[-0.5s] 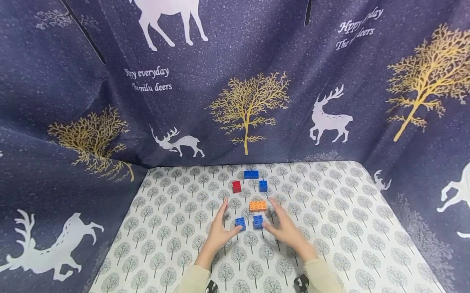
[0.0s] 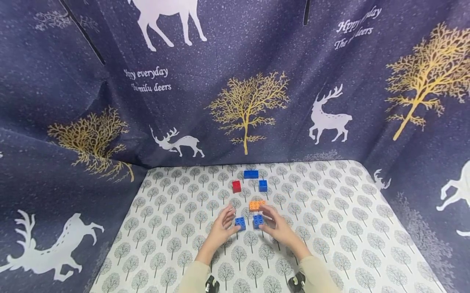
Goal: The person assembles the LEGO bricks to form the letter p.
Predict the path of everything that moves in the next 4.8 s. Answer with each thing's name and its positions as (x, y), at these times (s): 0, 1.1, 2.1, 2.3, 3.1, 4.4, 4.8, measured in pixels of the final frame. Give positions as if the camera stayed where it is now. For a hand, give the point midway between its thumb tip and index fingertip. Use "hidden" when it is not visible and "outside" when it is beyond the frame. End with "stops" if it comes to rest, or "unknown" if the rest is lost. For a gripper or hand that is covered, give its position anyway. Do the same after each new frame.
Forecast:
small blue square brick: (240, 224) (240, 223) (237, 220) (236, 218) (243, 214) (250, 219) (249, 219)
small blue square brick: (258, 221) (258, 221) (256, 222) (254, 222) (251, 224) (251, 228) (250, 228)
left hand: (235, 216) (238, 224) (235, 219) (234, 218) (241, 216) (247, 220) (247, 220)
right hand: (260, 218) (259, 221) (258, 221) (256, 222) (253, 225) stops

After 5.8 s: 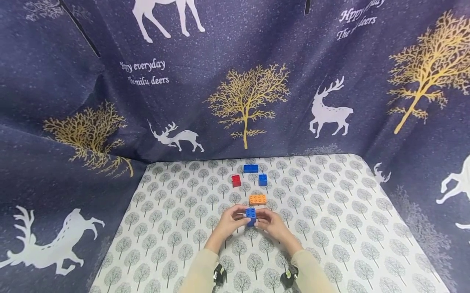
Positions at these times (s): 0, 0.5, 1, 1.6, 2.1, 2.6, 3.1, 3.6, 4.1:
right hand: (254, 219) (254, 219) (255, 218) (262, 202) (261, 197) stops

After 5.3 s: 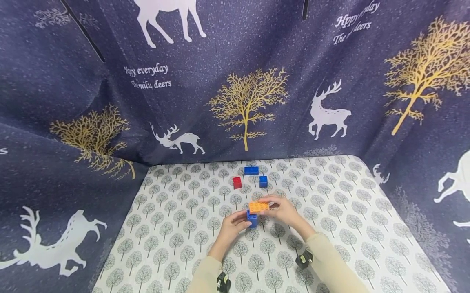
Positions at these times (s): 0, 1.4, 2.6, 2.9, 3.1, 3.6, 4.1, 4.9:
right hand: (258, 208) (254, 213) (253, 213) (253, 213) (253, 214) (252, 213) (254, 204) (248, 181)

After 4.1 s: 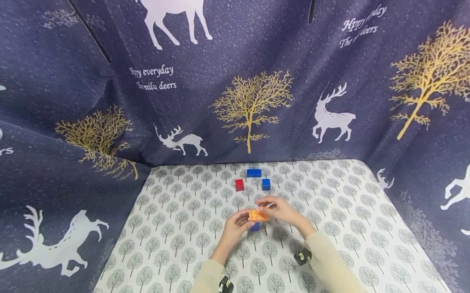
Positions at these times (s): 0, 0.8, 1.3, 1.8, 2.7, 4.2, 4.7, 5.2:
small red square brick: (239, 185) (239, 185) (239, 185) (240, 186) (244, 187) (252, 206) (254, 211) (255, 213)
right hand: (257, 207) (250, 183) (242, 182) (241, 184) (245, 186) (254, 204) (256, 210) (258, 212)

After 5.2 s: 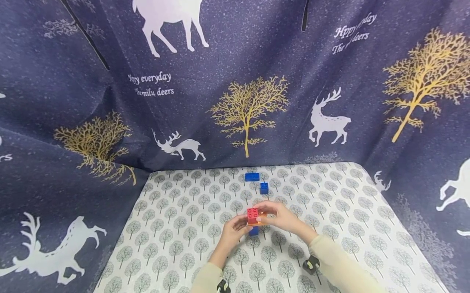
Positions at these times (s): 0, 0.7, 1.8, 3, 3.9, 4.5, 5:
right hand: (255, 215) (254, 215) (255, 216) (268, 185) (266, 188) stops

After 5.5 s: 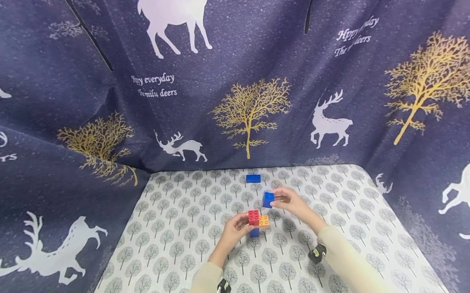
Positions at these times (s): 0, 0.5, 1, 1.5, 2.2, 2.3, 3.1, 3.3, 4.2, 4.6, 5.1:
small blue square brick: (268, 199) (269, 212) (270, 215) stops
right hand: (270, 200) (271, 211) (270, 216) (270, 216) (269, 216) (270, 217) (270, 217) (270, 217) (268, 193) (267, 180) (263, 178)

